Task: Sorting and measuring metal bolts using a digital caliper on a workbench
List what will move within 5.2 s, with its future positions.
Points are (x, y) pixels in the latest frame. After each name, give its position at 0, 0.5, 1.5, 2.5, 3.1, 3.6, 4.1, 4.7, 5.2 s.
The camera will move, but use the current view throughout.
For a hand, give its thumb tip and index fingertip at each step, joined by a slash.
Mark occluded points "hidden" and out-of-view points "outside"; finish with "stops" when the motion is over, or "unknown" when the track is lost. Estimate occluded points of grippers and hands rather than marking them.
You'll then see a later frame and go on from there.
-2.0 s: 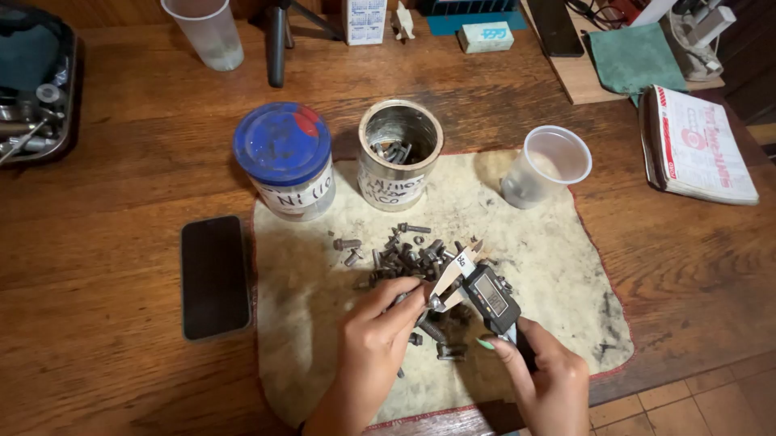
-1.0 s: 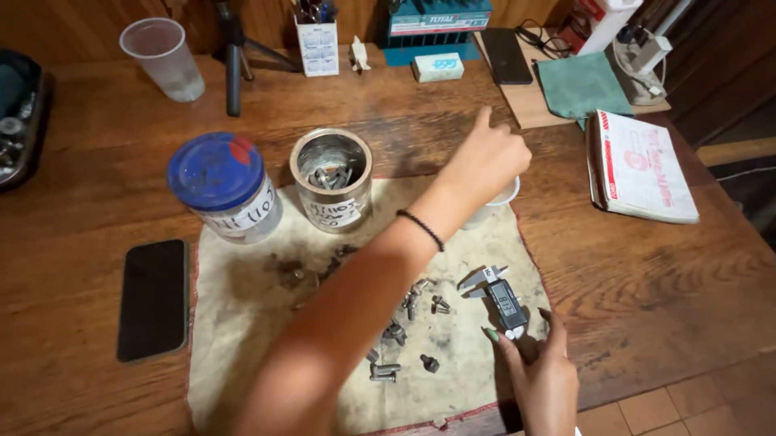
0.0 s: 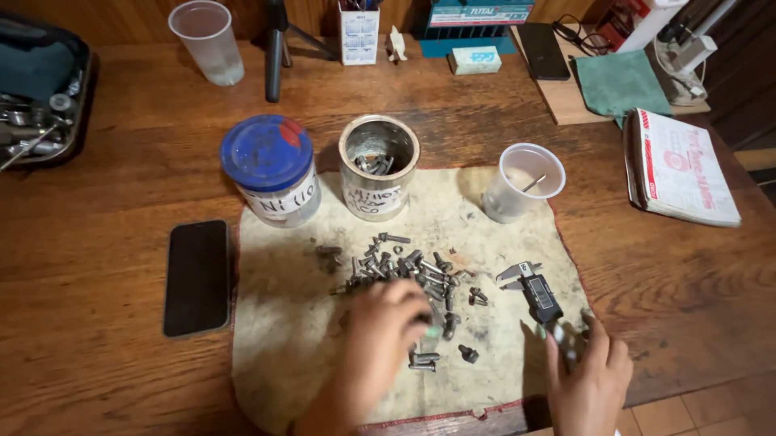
steel hex bolt: hidden hidden hidden hidden hidden hidden (323, 237) (355, 248) (380, 139)
dark hex bolt: hidden hidden hidden hidden hidden hidden (353, 230) (387, 166) hidden
left hand: (431, 327)/(429, 313) (405, 179)/(410, 136) (366, 301)/(372, 298) (360, 257)/(369, 244) (358, 254)/(368, 239) (339, 297)/(345, 281) (337, 247)/(331, 218) (350, 255)/(349, 242) (382, 146)/(382, 120)
right hand: (549, 337)/(593, 316) (451, 343)/(438, 322) (386, 150)/(391, 129) (377, 257)/(373, 245) (391, 167)/(392, 124) (378, 303)/(369, 301) (366, 236)/(344, 223) (400, 166)/(392, 158) (391, 254)/(377, 238)

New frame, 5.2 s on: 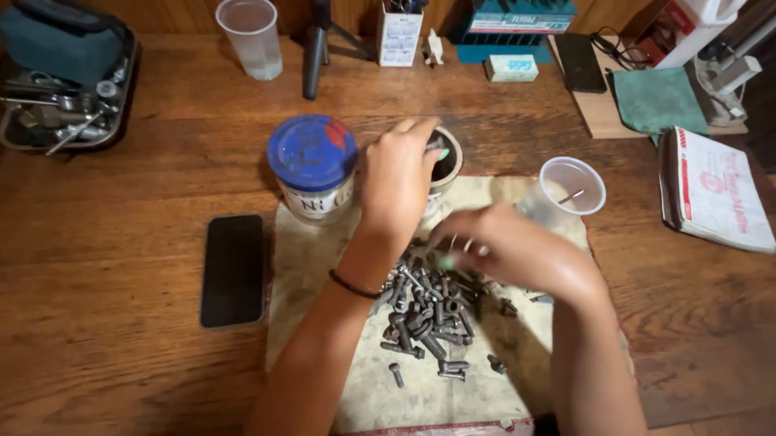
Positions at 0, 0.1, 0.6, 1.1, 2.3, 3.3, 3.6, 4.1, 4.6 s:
handful of thick dark bolts: hidden hidden hidden hidden (361, 306) (352, 325) (361, 329) (356, 324) (370, 318)
dark hex bolt: hidden hidden (403, 236) (422, 146) hidden hidden hidden hidden hidden
left hand: (436, 151)/(438, 125) (428, 162)/(433, 132) (413, 352)/(441, 337) (392, 350)/(433, 343) (349, 289)/(364, 279) (331, 301)/(347, 276) (344, 305)/(361, 273) (338, 305)/(356, 281) (350, 300)/(375, 270)
right hand: (445, 261)/(430, 243) (417, 294)/(397, 280) (402, 246)/(388, 241) (434, 158)/(433, 133) (450, 342)/(431, 322) (403, 332)/(398, 320) (389, 313)/(394, 306) (473, 290)/(468, 257) (449, 298)/(442, 282)

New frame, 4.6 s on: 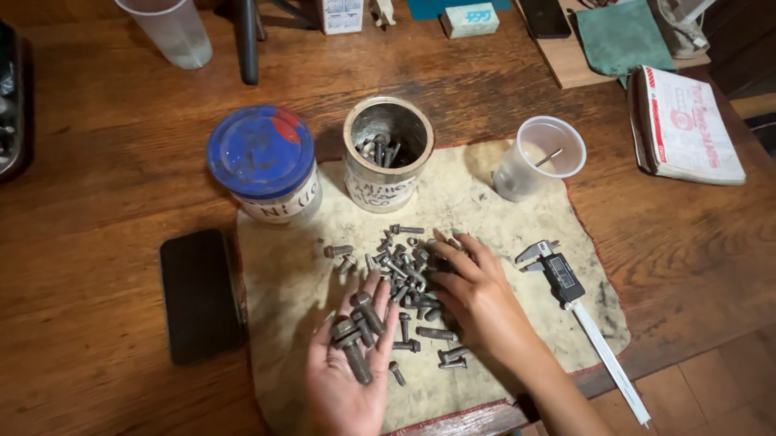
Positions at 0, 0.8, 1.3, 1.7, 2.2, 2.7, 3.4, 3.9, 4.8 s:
handful of thick dark bolts: (355, 333) (367, 339) (375, 336) (375, 301) (394, 84) hidden hidden hidden hidden
short flange bolt: (337, 251) (337, 251) (337, 251) (337, 251) hidden hidden (336, 249) (341, 213) hidden
left hand: (330, 318)/(351, 279) (343, 322)/(364, 279) (351, 315)/(374, 284) (369, 287)/(370, 263) (422, 67)/(406, 64) (427, 132)/(427, 119) (328, 259)/(327, 249) (345, 220)/(339, 196) (350, 254)/(351, 248)
right hand: (435, 290)/(425, 274) (403, 367)/(403, 332) (471, 303)/(466, 281) (454, 354)/(456, 307) (569, 354)/(548, 332) (457, 286)/(459, 254) (432, 180)/(440, 152) (413, 211)/(411, 199) (456, 199)/(455, 197)

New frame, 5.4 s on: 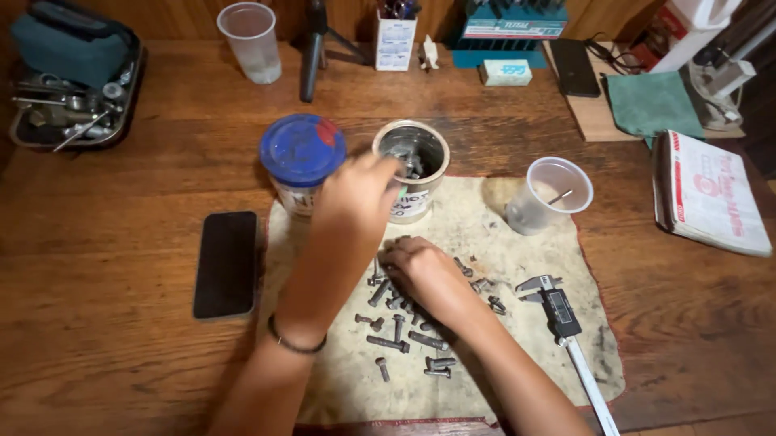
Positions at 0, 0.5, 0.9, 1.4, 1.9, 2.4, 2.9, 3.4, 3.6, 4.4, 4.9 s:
steel hex bolt: hidden (399, 248) (418, 229) hidden hidden hidden hidden hidden hidden hidden hidden
short dark bolt: hidden hidden (380, 290) (375, 253) (391, 256) (406, 265) hidden hidden hidden hidden hidden
left hand: (400, 188)/(402, 168) (378, 293)/(378, 268) (383, 301)/(378, 284) (375, 262)/(375, 251) (389, 261)/(386, 231) (401, 265)/(390, 244) (392, 299)/(403, 284) (394, 303)/(398, 298) (395, 297)/(396, 294) (363, 245)/(387, 250) (344, 250)/(372, 230)
right hand: (388, 273)/(384, 260) (403, 257)/(396, 227) (421, 238)/(416, 215) (427, 167)/(425, 148) (412, 255)/(405, 248) (414, 254)/(409, 251) (431, 169)/(437, 147) (415, 313)/(419, 279) (418, 307)/(421, 281) (399, 262)/(405, 232) (416, 344)/(419, 319)

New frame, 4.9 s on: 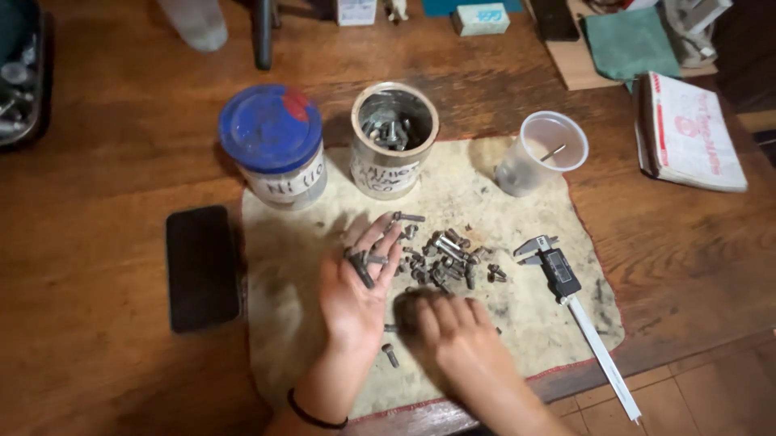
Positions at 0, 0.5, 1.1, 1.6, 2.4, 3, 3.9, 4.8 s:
shiny silver bolt: hidden hidden (449, 240) (408, 243) (428, 241) (439, 253) (461, 275) (462, 276)
small handful of dark bolts: (364, 264) (382, 267) (384, 265) (398, 273) (414, 273) (418, 279) hidden hidden
left hand: (333, 242)/(360, 214) (363, 234)/(378, 220) (367, 237)/(384, 219) (386, 246)/(405, 230) (436, 275)/(430, 240) (445, 281)/(451, 255) (432, 119)/(444, 65) (450, 274)/(467, 261)
right hand: (422, 331)/(423, 304) (424, 254)/(420, 219) (455, 248)/(447, 231) (435, 243)/(431, 211) (437, 252)/(420, 228) (442, 264)/(431, 249) (452, 280)/(454, 265) (565, 316)/(601, 310)

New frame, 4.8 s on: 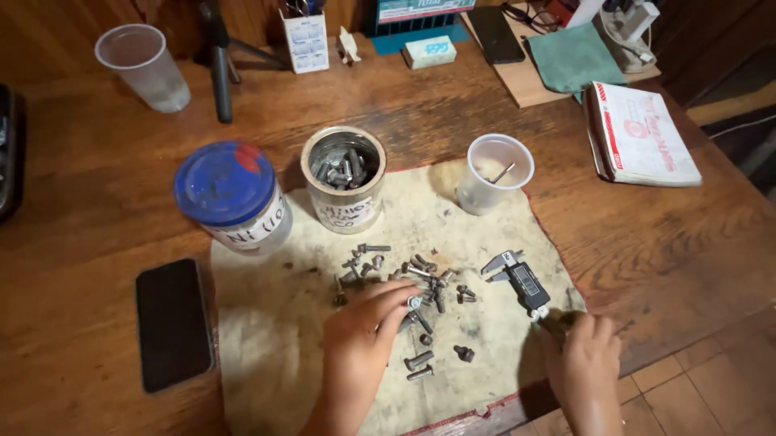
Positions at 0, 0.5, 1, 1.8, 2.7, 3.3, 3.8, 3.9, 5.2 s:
digital caliper: (530, 289) (535, 293) (549, 291) (463, 299) (475, 302) stops
shiny silver bolt: (413, 303) (395, 294) (404, 306) (400, 300) (411, 305) stops
left hand: (403, 302)/(416, 288) (386, 298)/(402, 282) (385, 310)/(406, 284) (395, 309)/(400, 291) stops
right hand: (538, 326)/(572, 316) (538, 348)/(571, 325) (571, 334)/(567, 326) (466, 339)/(482, 329) (474, 342)/(493, 325) (476, 341)/(491, 327) (475, 340)/(490, 330) (473, 339)/(490, 330) (477, 338)/(500, 332)

